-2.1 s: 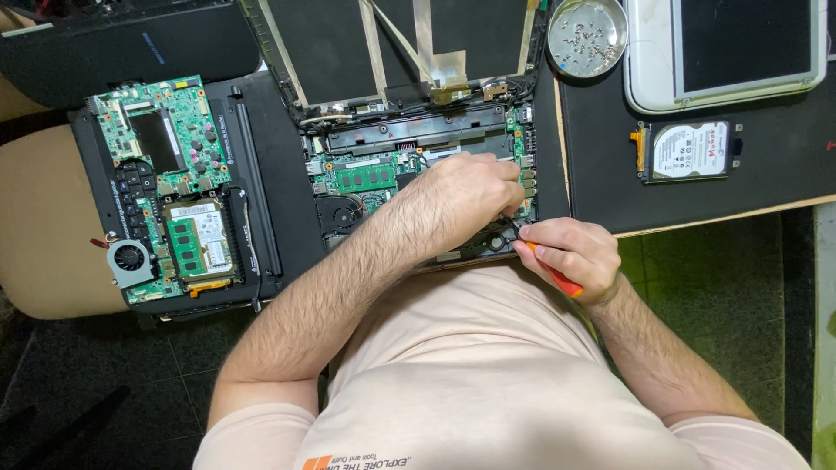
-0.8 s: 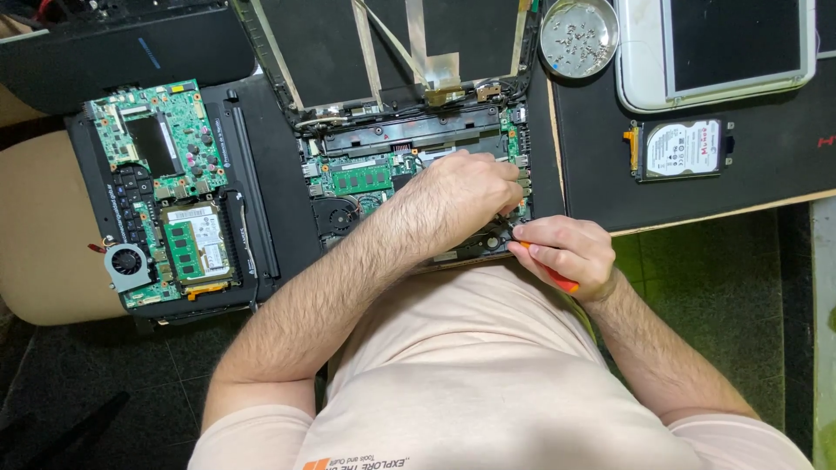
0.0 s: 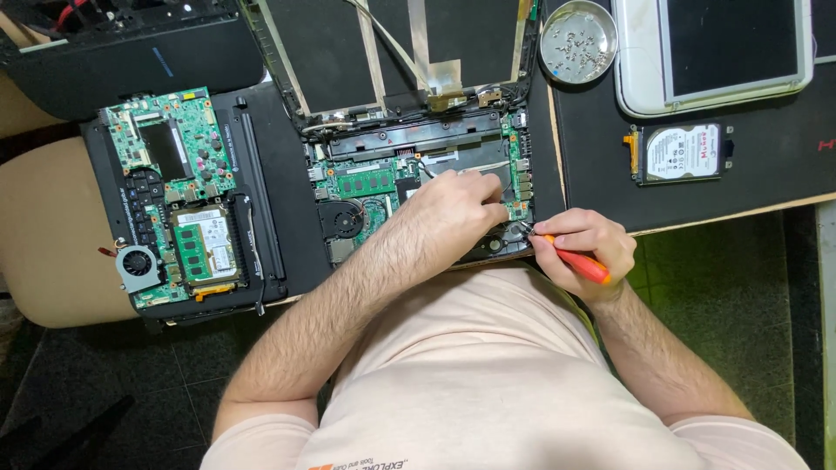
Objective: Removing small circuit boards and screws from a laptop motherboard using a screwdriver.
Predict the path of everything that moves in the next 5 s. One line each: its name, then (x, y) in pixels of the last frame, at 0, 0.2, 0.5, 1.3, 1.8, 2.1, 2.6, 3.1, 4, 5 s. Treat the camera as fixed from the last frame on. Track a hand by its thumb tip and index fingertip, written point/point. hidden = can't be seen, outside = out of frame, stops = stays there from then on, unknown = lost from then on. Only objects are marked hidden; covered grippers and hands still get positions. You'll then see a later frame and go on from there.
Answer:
red and orange screwdriver: (570, 257) (570, 256) (587, 242) (617, 188) (587, 205) (447, 253) (432, 262) (436, 258) (438, 257) (556, 198)
left hand: (490, 210)/(495, 217) (489, 209)/(503, 214) (477, 230)/(478, 214) (306, 258)/(314, 249) (353, 244)/(349, 244) (372, 235)/(371, 238) (382, 236)/(374, 239) (382, 235)/(375, 239) (385, 237)/(375, 240) (350, 246)/(340, 263)
right hand: (532, 235)/(557, 249) (534, 235)/(557, 248) (542, 224)/(571, 235) (595, 189)/(615, 172) (557, 212)/(581, 194) (413, 261)/(424, 254) (405, 259)/(415, 259) (411, 260)/(414, 260) (413, 263)/(413, 261) (516, 190)/(541, 187)

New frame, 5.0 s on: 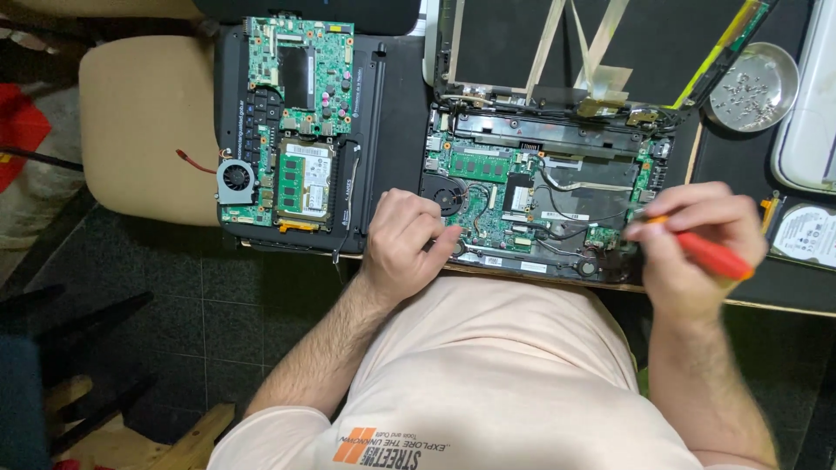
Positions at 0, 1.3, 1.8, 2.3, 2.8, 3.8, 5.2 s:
red and orange screwdriver: (692, 243) (639, 191) (484, 98) (488, 126) (484, 136) (501, 142) (487, 119)
left hand: (460, 226)/(438, 238) (459, 194)/(448, 178) (480, 206)/(445, 158) (477, 207)/(440, 156) (491, 223)/(451, 155) (491, 226)/(453, 160) (495, 224)/(451, 149)
right hand: (649, 221)/(678, 226) (597, 192)/(599, 184) (461, 115)/(466, 92) (464, 132)/(469, 119) (466, 139)/(462, 129) (475, 143)/(489, 148) (464, 116)/(476, 107)

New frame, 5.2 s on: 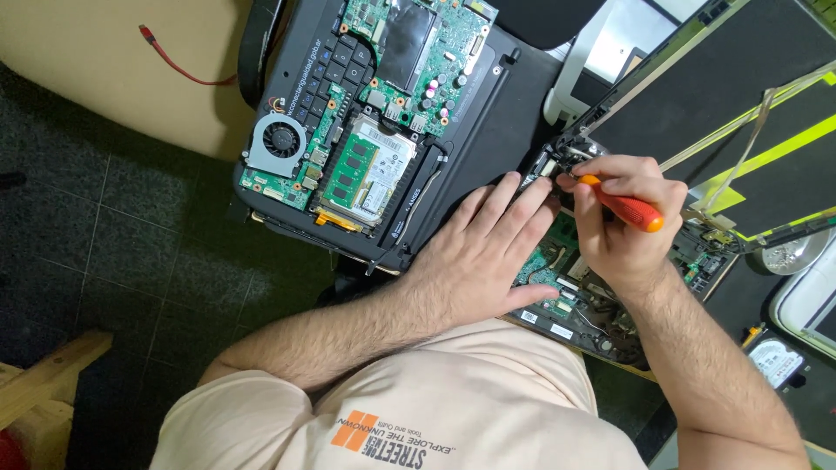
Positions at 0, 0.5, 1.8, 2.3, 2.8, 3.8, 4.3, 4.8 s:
red and orange screwdriver: (617, 202) (615, 190) (606, 211) (636, 201) (639, 201) (768, 351) (751, 349) (767, 367)
left hand: (557, 293)/(549, 205) (556, 292)/(550, 203) (556, 294)/(546, 213) (559, 291)/(551, 204) (576, 273)/(565, 199) (559, 178)/(571, 156) (553, 271)/(550, 260) (563, 283)/(570, 262)
right hand: (586, 183)/(614, 187) (582, 176)/(609, 177) (568, 200)/(595, 200) (592, 182)/(638, 189) (603, 186)/(642, 192) (731, 330)/(781, 328) (747, 338)/(700, 325) (761, 360)/(718, 364)

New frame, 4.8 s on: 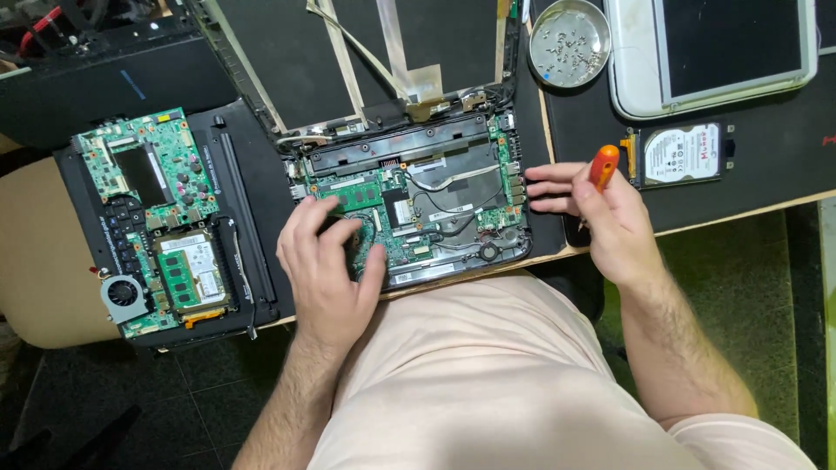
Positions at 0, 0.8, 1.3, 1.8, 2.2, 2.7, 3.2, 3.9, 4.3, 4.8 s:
red and orange screwdriver: (598, 178) (533, 215) (530, 216) (494, 233) (510, 240) (510, 233) (507, 230) (508, 224) (517, 223) (518, 221)
left hand: (377, 242)/(358, 225) (470, 226)/(470, 212) stops
right hand: (581, 177)/(569, 206) (502, 220)/(533, 189) (500, 217)/(527, 190) (482, 260)/(480, 245) (504, 258)/(522, 226) (516, 243)/(515, 225) (530, 228)/(510, 224) (520, 228)/(506, 210) (509, 229)/(509, 207) (512, 227)/(512, 206)

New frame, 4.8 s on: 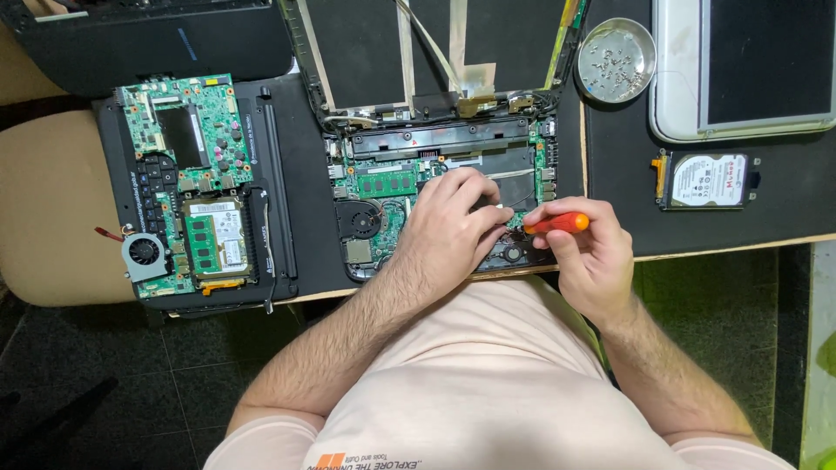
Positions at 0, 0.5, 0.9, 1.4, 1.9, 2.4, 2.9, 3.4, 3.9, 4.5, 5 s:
red and orange screwdriver: (555, 225) (552, 248) (547, 243) (545, 225) (560, 220) (567, 216) (569, 199) (566, 204) (600, 189) (723, 49) (600, 101)
right hand: (550, 229)/(550, 210) (534, 270)/(556, 227) (545, 262)/(559, 234) (569, 229)/(538, 202) (549, 221)/(559, 205) (561, 216)/(569, 202) (564, 197)/(569, 185) (556, 202)/(564, 188) (614, 182)/(609, 168) (703, 46)/(704, 44) (574, 108)/(635, 64)

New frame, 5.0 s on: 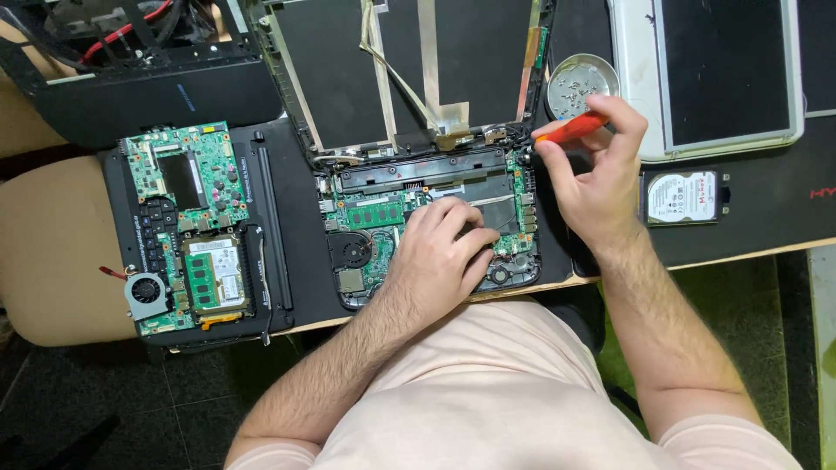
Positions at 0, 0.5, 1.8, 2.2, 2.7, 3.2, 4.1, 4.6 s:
red and orange screwdriver: (566, 132) (552, 140) (549, 135) (549, 140) (546, 136) (546, 135) (547, 132) (570, 129)
right hand: (543, 139)/(593, 98) (529, 143)/(570, 111) (588, 115)/(575, 99) (572, 128)/(567, 114) (573, 119)/(549, 121) (586, 117)/(549, 109) (561, 126)/(543, 113) (565, 127)/(567, 101)

